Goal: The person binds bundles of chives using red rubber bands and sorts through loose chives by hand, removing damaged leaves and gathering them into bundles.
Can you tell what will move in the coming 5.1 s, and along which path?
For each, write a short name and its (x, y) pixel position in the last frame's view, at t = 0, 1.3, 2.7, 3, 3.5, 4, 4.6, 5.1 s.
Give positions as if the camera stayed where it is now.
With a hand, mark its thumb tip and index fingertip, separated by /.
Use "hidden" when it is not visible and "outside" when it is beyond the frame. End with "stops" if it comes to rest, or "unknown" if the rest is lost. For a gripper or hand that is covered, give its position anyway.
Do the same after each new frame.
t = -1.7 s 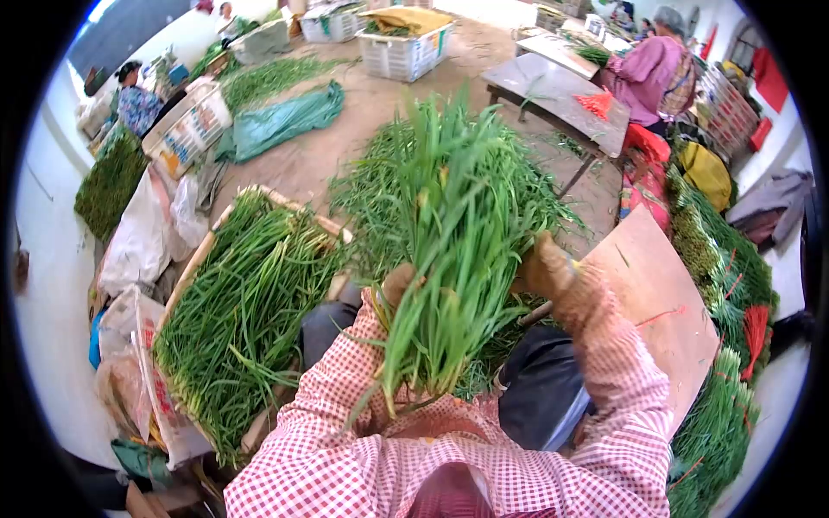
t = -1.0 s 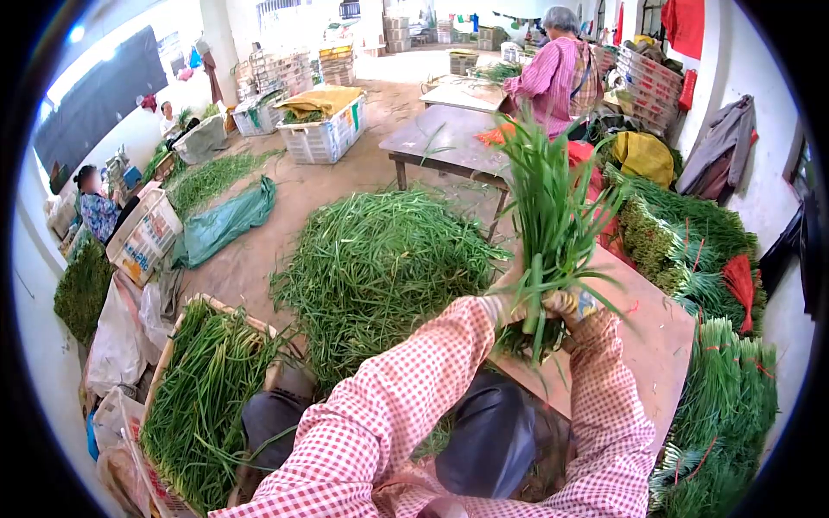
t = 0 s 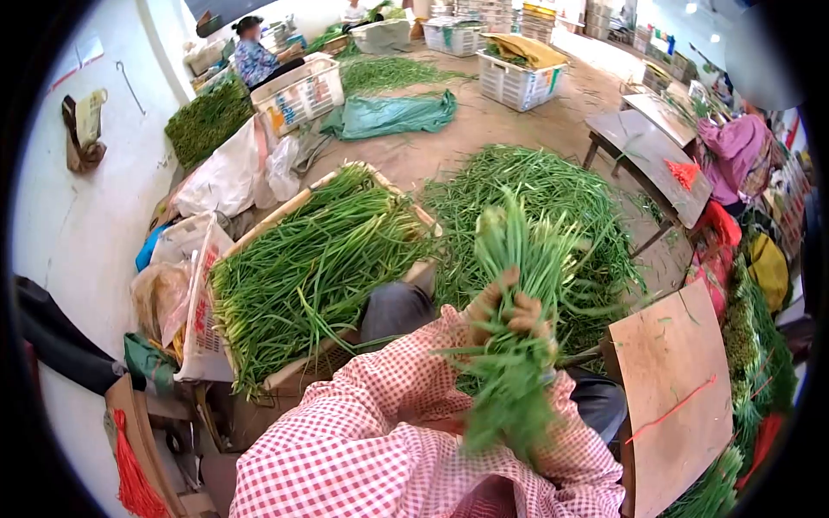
bunch of green chives: (516, 317) (486, 370) (479, 381) (482, 388) (469, 401) (467, 385) (474, 381) (447, 354)
left hand: (511, 279)/(544, 300) (463, 414)/(484, 389) (454, 420)/(462, 384) (451, 424)/(459, 376) (458, 426)/(469, 380) (416, 428)/(454, 400) (442, 421)/(461, 402) (416, 399)/(439, 389)
right hand: (545, 323)/(538, 300) (530, 341)/(537, 300) (502, 348)/(501, 337) (526, 336)/(521, 333) (462, 348)/(453, 346) (591, 306)/(580, 303) (503, 357)/(503, 337) (620, 295)/(613, 289)

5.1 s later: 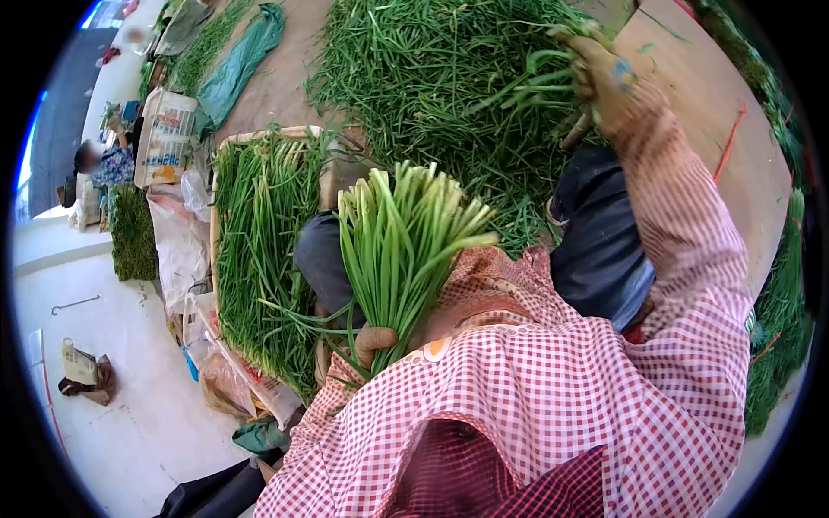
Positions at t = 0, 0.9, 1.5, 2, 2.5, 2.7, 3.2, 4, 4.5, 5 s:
bunch of green chives: (399, 259) hidden hidden (403, 257) (400, 254) (400, 254) (407, 250) (435, 247) (441, 252) (446, 253)
right hand: (558, 45)/(544, 43) (510, 168)/(499, 131) (462, 215)/(456, 171) (486, 157)/(483, 159) (491, 171)/(446, 164) (478, 173)/(451, 165) (464, 219)/(461, 189) (453, 220)/(459, 199) (481, 165)/(479, 159) (438, 172)/(436, 172)

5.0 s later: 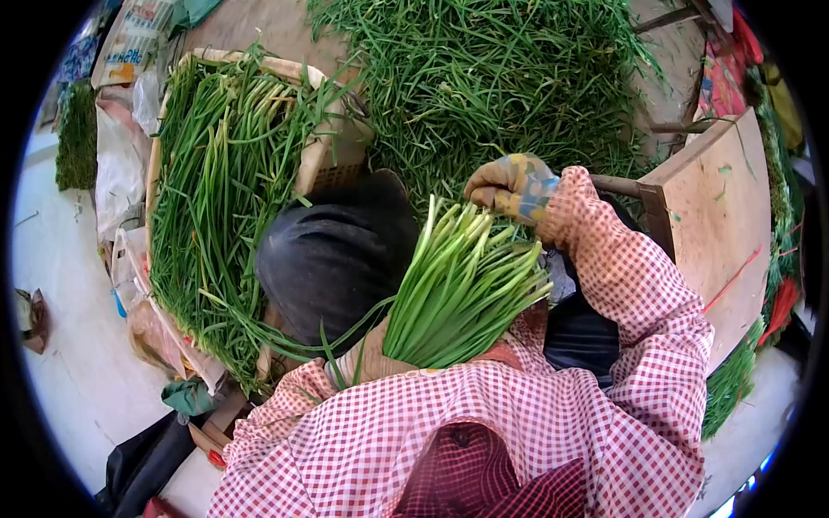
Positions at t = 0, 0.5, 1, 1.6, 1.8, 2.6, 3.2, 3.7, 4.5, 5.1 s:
bunch of green chives: (453, 295) (455, 297) (439, 306) (412, 324) (502, 326) (520, 352) (501, 369) (486, 344) (446, 330) (424, 327)
left hand: (438, 358)/(448, 317) (441, 360)/(451, 314) (421, 393)/(443, 329) (398, 408)/(391, 349) (442, 373)/(450, 336) (473, 420)/(509, 329) (475, 417)/(506, 329) (458, 405)/(476, 318) (427, 364)/(434, 300) (397, 386)/(405, 304)
right hand: (474, 198)/(467, 192) (466, 233)/(465, 213) (587, 92)/(592, 93) (583, 246)/(529, 250) (608, 206)/(533, 177) (597, 233)/(543, 229) (517, 328)/(500, 310) (598, 157)/(587, 152) (484, 300)/(479, 302) (568, 216)/(559, 196)

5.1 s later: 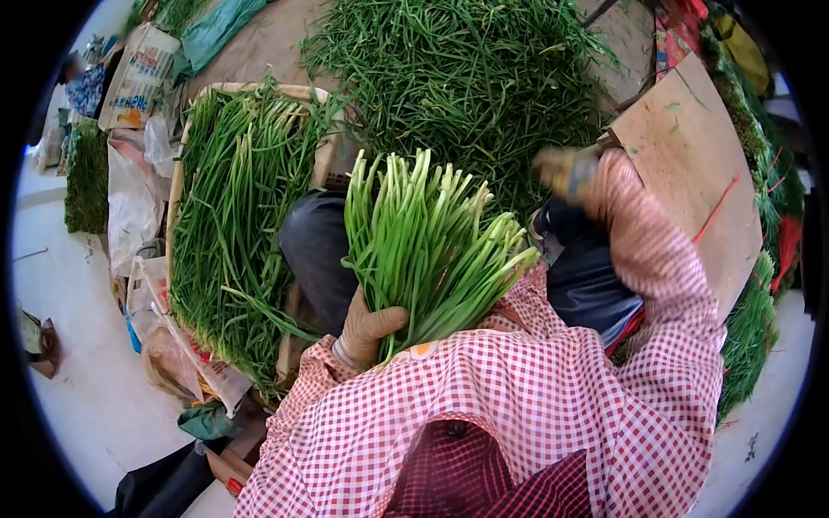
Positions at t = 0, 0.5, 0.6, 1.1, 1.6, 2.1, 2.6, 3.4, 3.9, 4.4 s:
bunch of green chives: (425, 265) (473, 278) (479, 286) (476, 262) (447, 269) (506, 241) (536, 150) (496, 200) (677, 116) (754, 132)
left hand: (405, 316)/(408, 256) (426, 327)/(432, 255) (420, 328)/(405, 236) (520, 321)/(553, 220) (481, 251)/(438, 162) (509, 275)/(490, 160) (537, 347)/(561, 309) (393, 249)/(451, 186) (635, 255)/(655, 180) (730, 154)/(724, 173)
right hand: (541, 179)/(531, 165) (530, 152)/(461, 137) (540, 161)/(489, 154) (509, 154)/(469, 165) (519, 185)/(467, 149) (568, 146)/(581, 126) (520, 55)/(515, 26) (417, 435)/(362, 414) (669, 202)/(648, 127) (737, 178)/(725, 157)

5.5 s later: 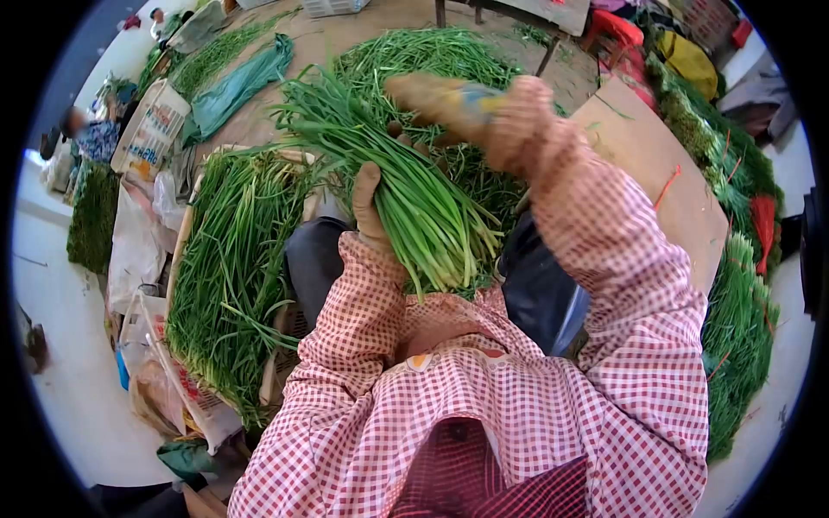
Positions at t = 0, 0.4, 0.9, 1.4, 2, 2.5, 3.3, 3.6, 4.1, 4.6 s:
bunch of green chives: (395, 181) (366, 192) (365, 174) (351, 196) (347, 173) (347, 143) (431, 167) (402, 156) (342, 266) (346, 267)
left hand: (370, 164)/(402, 133) (327, 175)/(368, 121) (375, 176)/(393, 140) (330, 187)/(365, 145) (323, 160)/(349, 130) (375, 160)/(394, 149) (474, 224)/(470, 207) (444, 249)/(441, 217) (364, 371)/(371, 331) (369, 357)/(366, 335)
right hand: (396, 89)/(398, 94) (479, 188)/(465, 174) (420, 225)/(423, 191) (514, 50)/(519, 48) (473, 168)/(474, 113) (403, 252)/(427, 156) (467, 191)/(457, 181) (418, 230)/(436, 186) (446, 297)/(449, 233) (381, 291)/(405, 201)

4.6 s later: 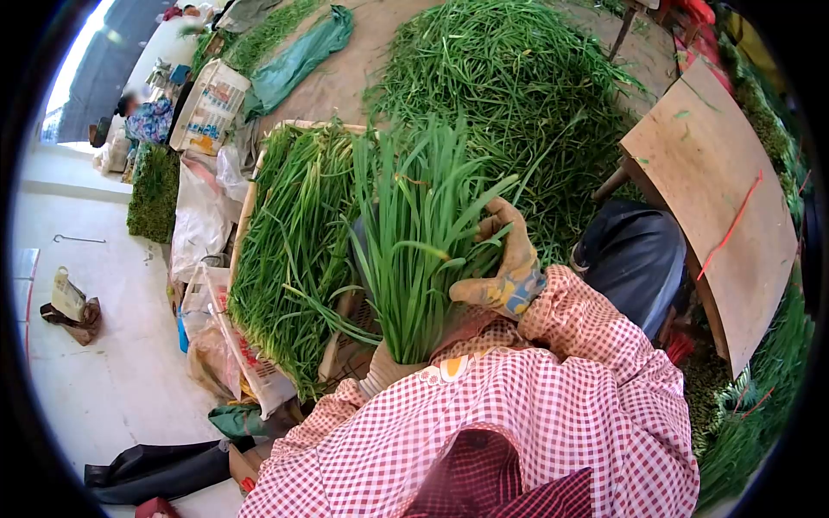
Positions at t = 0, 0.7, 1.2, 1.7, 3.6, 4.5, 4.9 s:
bunch of green chives: (417, 253) (431, 239) (398, 239) (398, 243) (388, 198) (452, 162) (479, 95)
left hand: (433, 349)/(433, 323) (420, 344)/(409, 317) (368, 318)/(390, 308) (387, 336)/(390, 323) (367, 317)/(401, 275) (430, 291)/(485, 226) (553, 157)/(551, 141)
right hand: (452, 299)/(484, 194) (444, 241)/(445, 195) (414, 316)/(404, 299) (526, 232)/(513, 234) (580, 118)/(582, 85) (562, 148)/(565, 133) (565, 173)/(569, 146)

